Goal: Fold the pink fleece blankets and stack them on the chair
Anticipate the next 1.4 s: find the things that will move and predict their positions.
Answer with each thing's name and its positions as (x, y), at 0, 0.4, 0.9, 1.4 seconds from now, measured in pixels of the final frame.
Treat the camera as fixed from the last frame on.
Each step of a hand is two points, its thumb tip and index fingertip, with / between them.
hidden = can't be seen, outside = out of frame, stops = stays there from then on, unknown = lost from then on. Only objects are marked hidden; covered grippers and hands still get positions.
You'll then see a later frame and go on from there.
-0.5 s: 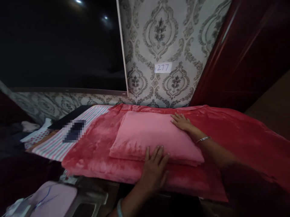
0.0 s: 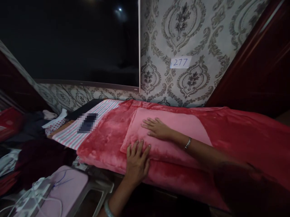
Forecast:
left hand: (147, 157)/(150, 146) (148, 158)/(150, 147) (133, 149)/(135, 142) (133, 149)/(135, 142)
right hand: (146, 134)/(141, 125) (168, 116)/(168, 113) (133, 135)/(127, 130) (141, 113)/(141, 109)

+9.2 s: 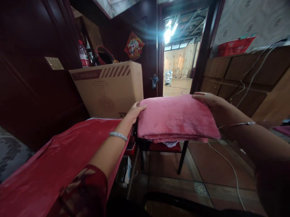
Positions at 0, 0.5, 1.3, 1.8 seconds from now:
folded light pink fleece blanket: (178, 118) (174, 119) (176, 130) hidden
left hand: (148, 105)/(142, 101) (151, 112)/(141, 99) (86, 198)/(93, 181) outside
right hand: (190, 96)/(192, 94) (189, 100)/(191, 93) (134, 170)/(123, 169) outside

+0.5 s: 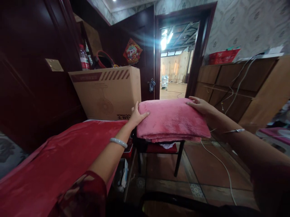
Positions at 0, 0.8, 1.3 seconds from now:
folded light pink fleece blanket: (171, 119) (173, 129) hidden
left hand: (150, 113)/(140, 101) (86, 197)/(93, 181) outside
right hand: (184, 102)/(186, 96) (134, 167)/(124, 166) outside

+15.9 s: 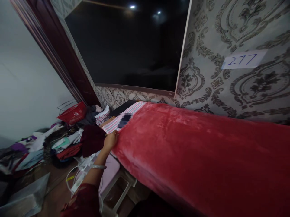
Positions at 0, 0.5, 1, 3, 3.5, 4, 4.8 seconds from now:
large coral-red fleece blanket: (199, 154) (200, 150) (201, 147) (240, 148) (251, 152) (250, 149) (282, 164)

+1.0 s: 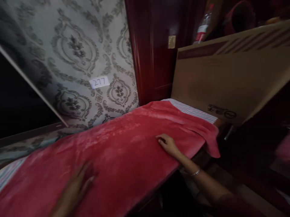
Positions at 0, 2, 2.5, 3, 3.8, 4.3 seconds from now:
large coral-red fleece blanket: (116, 160) (136, 135) (138, 135) (138, 134) (144, 134) hidden
right hand: (161, 140)/(157, 138) (189, 105)/(191, 106) (201, 116)/(202, 115) (206, 112)/(207, 113) (212, 108)/(213, 108) unknown

